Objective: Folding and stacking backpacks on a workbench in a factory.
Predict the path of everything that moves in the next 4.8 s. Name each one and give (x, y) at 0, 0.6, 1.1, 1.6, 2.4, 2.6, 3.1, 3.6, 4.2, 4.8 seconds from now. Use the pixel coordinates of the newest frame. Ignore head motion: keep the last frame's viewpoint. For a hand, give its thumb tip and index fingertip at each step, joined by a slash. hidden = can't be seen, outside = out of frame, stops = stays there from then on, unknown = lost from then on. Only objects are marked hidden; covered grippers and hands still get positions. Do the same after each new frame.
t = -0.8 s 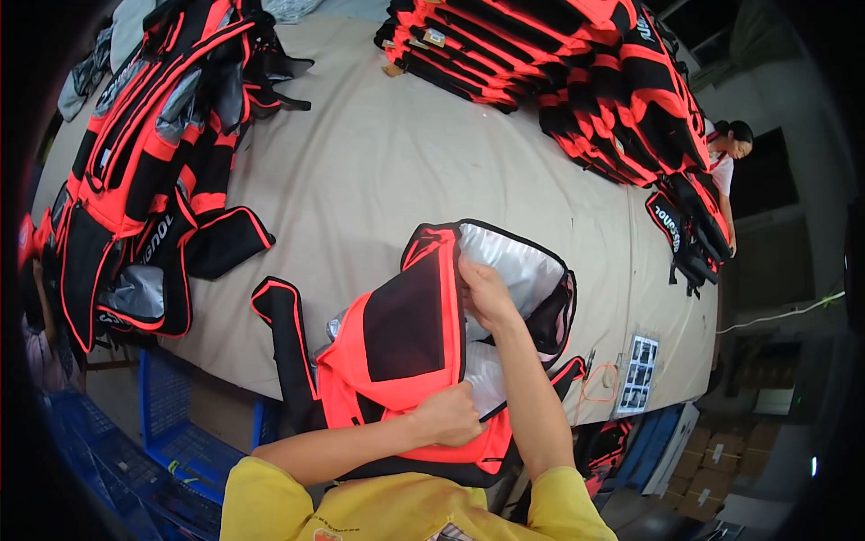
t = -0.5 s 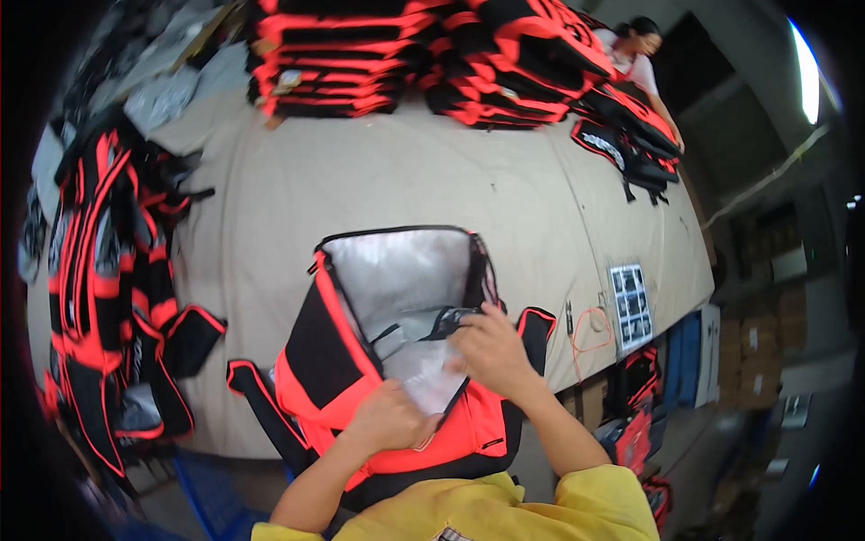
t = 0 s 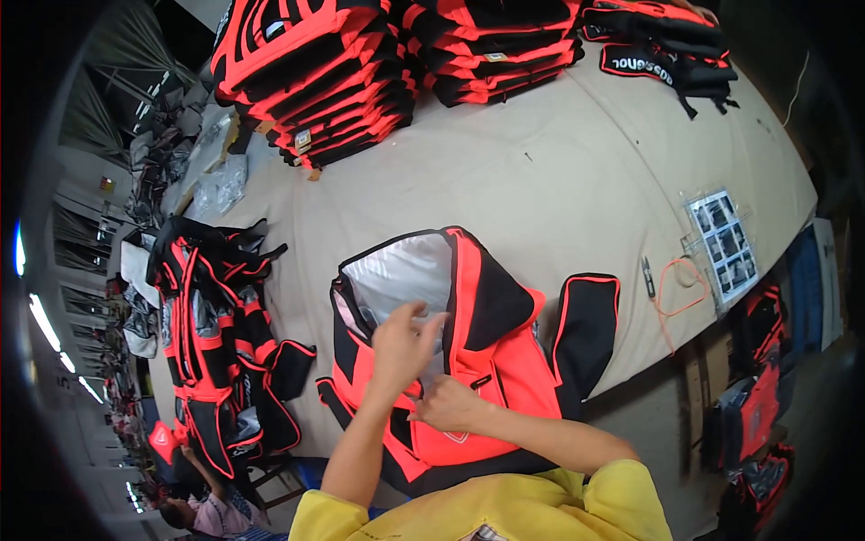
red and black backpack: (453, 362) (452, 358) (439, 355) (421, 362) (437, 364) (443, 359) (442, 363) (448, 372) (457, 388) (442, 394)
left hand: (442, 318)/(427, 315) (439, 319)/(446, 313) (453, 402)/(450, 377) (431, 308)/(409, 275) (367, 316)/(366, 297) (374, 315)/(372, 297) (357, 319)/(339, 301) (390, 432)/(375, 430) (365, 462)/(358, 438) (333, 432)/(322, 409)
right hand: (415, 418)/(436, 405) (413, 423)/(437, 413) (429, 414)/(447, 411) (449, 419)/(465, 414) (502, 236)/(518, 209) (523, 237)/(520, 219) (533, 260)/(526, 246) (565, 324)/(564, 301) (579, 340)/(577, 315) (576, 320)/(566, 300)

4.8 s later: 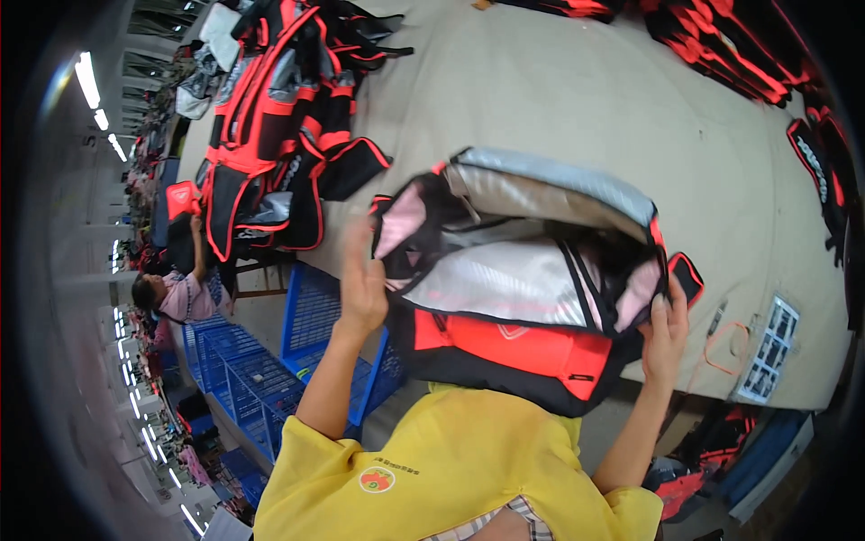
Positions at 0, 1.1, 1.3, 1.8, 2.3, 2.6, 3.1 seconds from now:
red and black backpack: (520, 284) (530, 262) (517, 258) (527, 258) (601, 257) hidden (833, 323)
left hand: (372, 262)/(374, 230) (378, 278)/(365, 266) (414, 304)/(407, 293) (417, 315)/(435, 310) (444, 289)/(487, 286) (651, 307)/(689, 293) (570, 309)/(572, 315)
right hand: (669, 301)/(671, 276) (549, 399)/(547, 379) (557, 370)/(550, 361) (515, 357)/(506, 343) (624, 371)/(630, 344) unknown

